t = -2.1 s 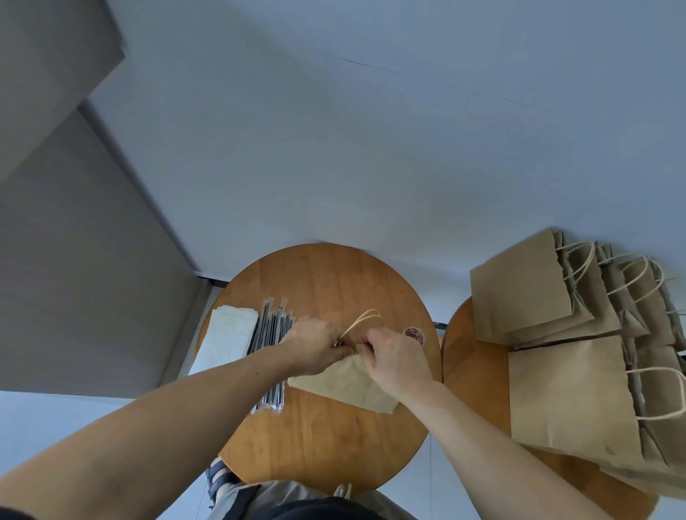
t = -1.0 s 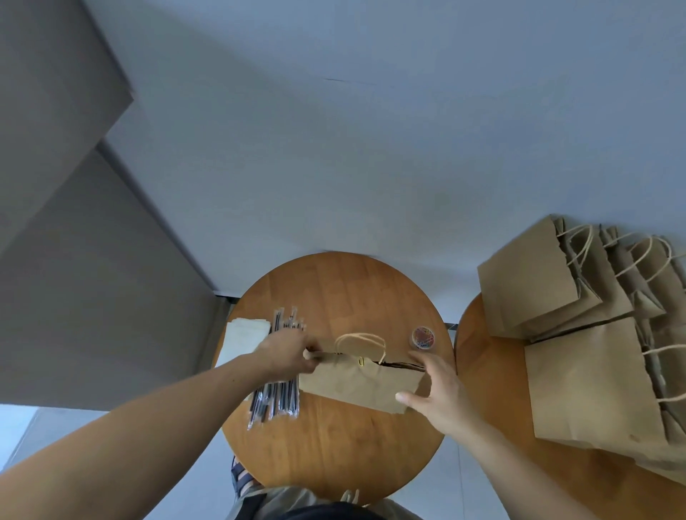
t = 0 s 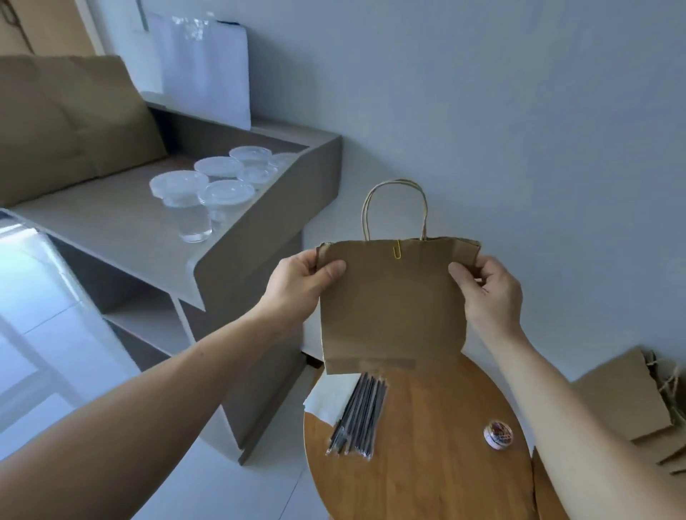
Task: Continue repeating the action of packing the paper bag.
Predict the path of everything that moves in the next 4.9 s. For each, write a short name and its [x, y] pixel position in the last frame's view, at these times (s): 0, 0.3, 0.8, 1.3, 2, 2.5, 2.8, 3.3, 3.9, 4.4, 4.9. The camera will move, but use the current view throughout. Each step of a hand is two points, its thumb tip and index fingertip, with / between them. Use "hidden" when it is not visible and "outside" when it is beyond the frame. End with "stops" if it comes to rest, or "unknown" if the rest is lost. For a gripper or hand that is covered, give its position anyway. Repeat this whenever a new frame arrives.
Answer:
brown paper bag with handles: [394, 303] [227, 272] outside outside [72, 108] [88, 120] [98, 113] [85, 101] [64, 93] hidden hidden
left hand: [343, 264]/[344, 266] [144, 170]/[161, 177] outside outside [34, 74]/[27, 92] [77, 102]/[64, 112] [91, 105]/[76, 115] [91, 92]/[82, 88] [175, 109]/[172, 91] [350, 187]/[358, 155] [549, 328]/[555, 292]
right hand: [452, 264]/[456, 267] [334, 170]/[337, 172] [27, 15]/[30, 16] outside [123, 70]/[120, 62] [140, 82]/[132, 70] [146, 76]/[138, 66] [146, 75]/[154, 61] [204, 120]/[227, 98] [368, 218]/[407, 195] [589, 366]/[607, 371]

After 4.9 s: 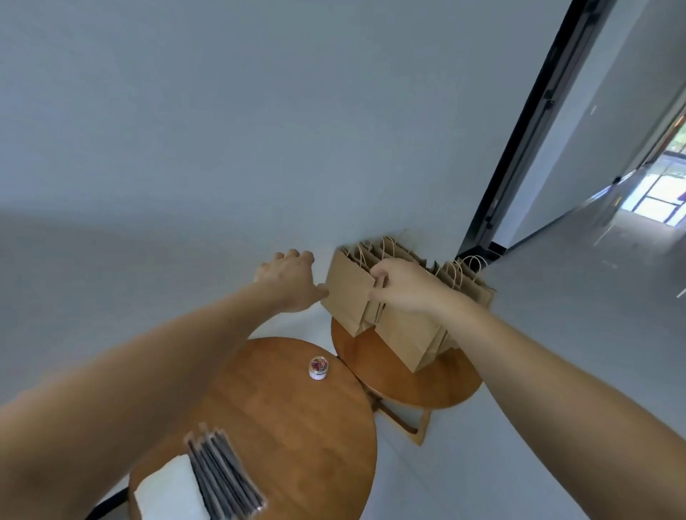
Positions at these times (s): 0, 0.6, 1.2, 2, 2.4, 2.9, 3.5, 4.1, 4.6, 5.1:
brown paper bag with handles: [413, 332] [422, 299] [427, 304] [314, 357] [271, 404] [281, 399] [287, 393] [281, 389] stops
left hand: [327, 285]/[309, 257] [370, 287]/[357, 274] [390, 305]/[376, 295] [305, 364]/[280, 360] [280, 414]/[267, 417] [288, 400]/[259, 406] [294, 400]/[266, 396] [241, 426]/[241, 430] [297, 378]/[250, 350] [220, 368]/[199, 364]
right hand: [363, 293]/[369, 287] [434, 303]/[441, 301] [433, 304]/[437, 310] [321, 355]/[326, 354] [280, 418]/[292, 405] [288, 401]/[291, 400] [301, 396]/[300, 394] [315, 371]/[317, 363] [296, 381]/[294, 350] [252, 343]/[242, 327]

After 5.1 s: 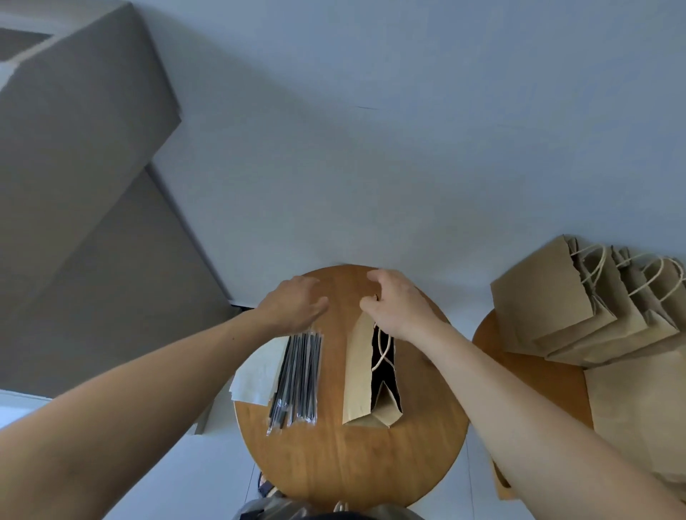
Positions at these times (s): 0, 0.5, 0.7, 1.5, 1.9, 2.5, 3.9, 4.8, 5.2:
brown paper bag with handles: [371, 375] [371, 375] [371, 375] [371, 375] [371, 375] [371, 375] [373, 370] [387, 364] [390, 361]
clear lidded plastic cup: hidden outside outside outside outside [87, 65] [390, 296] [376, 352] [367, 369]
left hand: [325, 297]/[315, 278] [254, 269]/[243, 250] [194, 148]/[178, 120] outside outside [16, 21]/outside [350, 369]/[349, 371] [352, 364]/[348, 357] [343, 367]/[340, 358]
right hand: [364, 297]/[368, 269] [278, 261]/[287, 242] [233, 162]/[249, 141] outside outside [28, 64]/outside [378, 306]/[397, 254] [380, 368]/[379, 325] [365, 386]/[368, 343]

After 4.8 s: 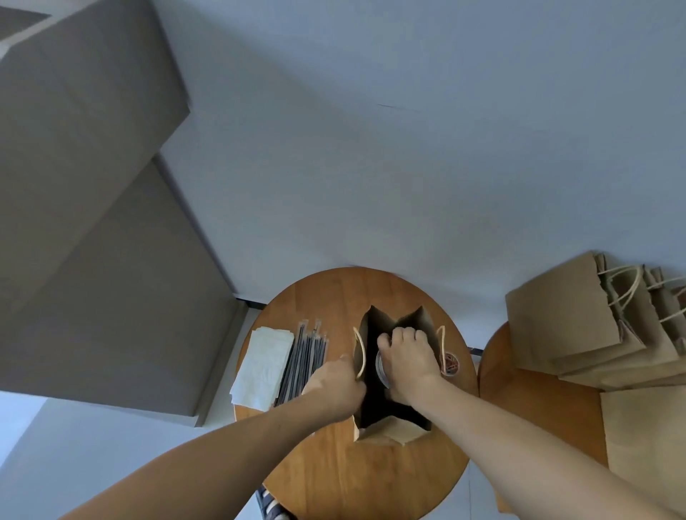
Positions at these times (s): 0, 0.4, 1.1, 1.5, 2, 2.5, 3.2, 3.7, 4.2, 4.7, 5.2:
clear lidded plastic cup: [384, 368] [372, 383] [375, 393] [371, 383] [386, 389] stops
white paper napkin: [262, 368] [262, 368] [262, 368] [262, 368] [262, 368] [262, 368] [262, 368] [262, 368] [262, 363] [259, 364] [249, 357]
left hand: [359, 379]/[355, 370] [348, 382]/[345, 371] [347, 395]/[349, 382] [374, 396]/[358, 377] [314, 317]/[311, 287] [243, 346]/[240, 340] [249, 357]/[247, 344] [251, 358]/[249, 346] [246, 363]/[245, 350] [246, 364]/[244, 352] [248, 339]/[250, 351]
right hand: [387, 384]/[388, 337] [370, 399]/[375, 354] [379, 410]/[364, 362] [378, 393]/[374, 363] [368, 278]/[362, 276] [285, 353]/[277, 360] [276, 381]/[284, 382] [275, 382]/[278, 390] [272, 376]/[277, 376] [271, 377]/[272, 378] [258, 363]/[262, 361]

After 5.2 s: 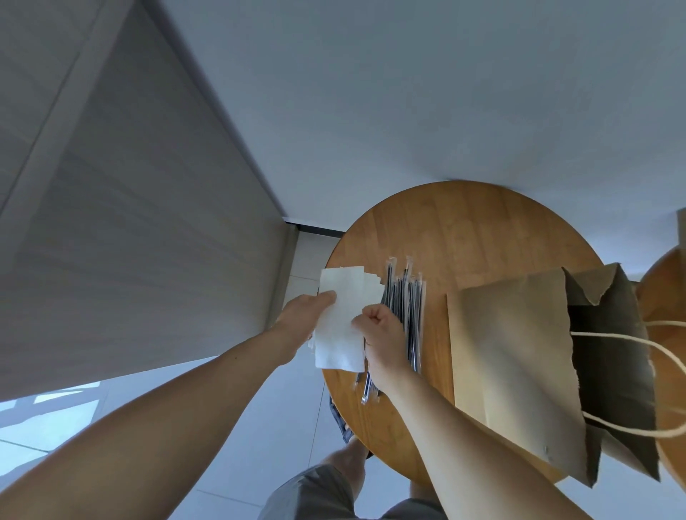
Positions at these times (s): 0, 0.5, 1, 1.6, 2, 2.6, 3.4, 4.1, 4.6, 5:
brown paper bag with handles: [549, 367] [549, 367] [549, 367] [549, 367] [549, 367] [556, 379] [546, 367] [557, 363] [547, 363] [568, 375]
white paper napkin: [341, 318] [352, 320] [355, 320] [450, 298] outside outside outside [530, 365] [537, 372] [589, 395]
wrapped black straw: hidden [416, 333] [412, 322] [464, 333] outside outside outside [540, 371] [551, 383] [590, 406]
left hand: [333, 292]/[334, 304] [349, 305]/[350, 304] [348, 303]/[354, 307] [469, 292]/[459, 275] outside [666, 421]/[587, 309] [516, 382]/[520, 398] [509, 380]/[520, 405] [508, 377]/[510, 393] [570, 380]/[557, 368]
right hand: [354, 326]/[358, 323] [413, 337]/[423, 338] [410, 326]/[408, 344] [444, 334]/[448, 345] outside outside outside [526, 351]/[519, 357] [547, 343]/[533, 320] outside/[681, 297]

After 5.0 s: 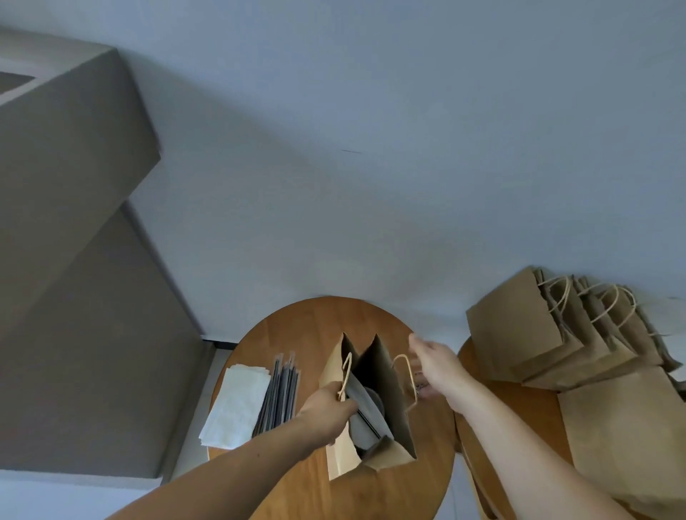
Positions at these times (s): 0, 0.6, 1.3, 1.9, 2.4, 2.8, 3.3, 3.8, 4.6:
brown paper bag with handles: [367, 410] [357, 413] [368, 420] [367, 415] [374, 407] [374, 404] [381, 404] [368, 413] [368, 413]
red paper clip: hidden hidden hidden hidden hidden hidden [420, 361] [381, 342] [382, 344]
left hand: [352, 403]/[351, 400] [398, 438]/[382, 419] [358, 400]/[353, 401] [363, 389]/[344, 396] [359, 379]/[346, 386] [357, 377]/[340, 387] [364, 382]/[353, 390] [382, 337]/[378, 338] [381, 352]/[378, 354]
right hand: [412, 334]/[408, 349] [382, 399]/[364, 401] [410, 403]/[412, 404] [398, 399]/[406, 409] [442, 382]/[440, 395] [436, 383]/[432, 391] [418, 364]/[425, 371] [378, 344]/[385, 352] [384, 334]/[384, 332]

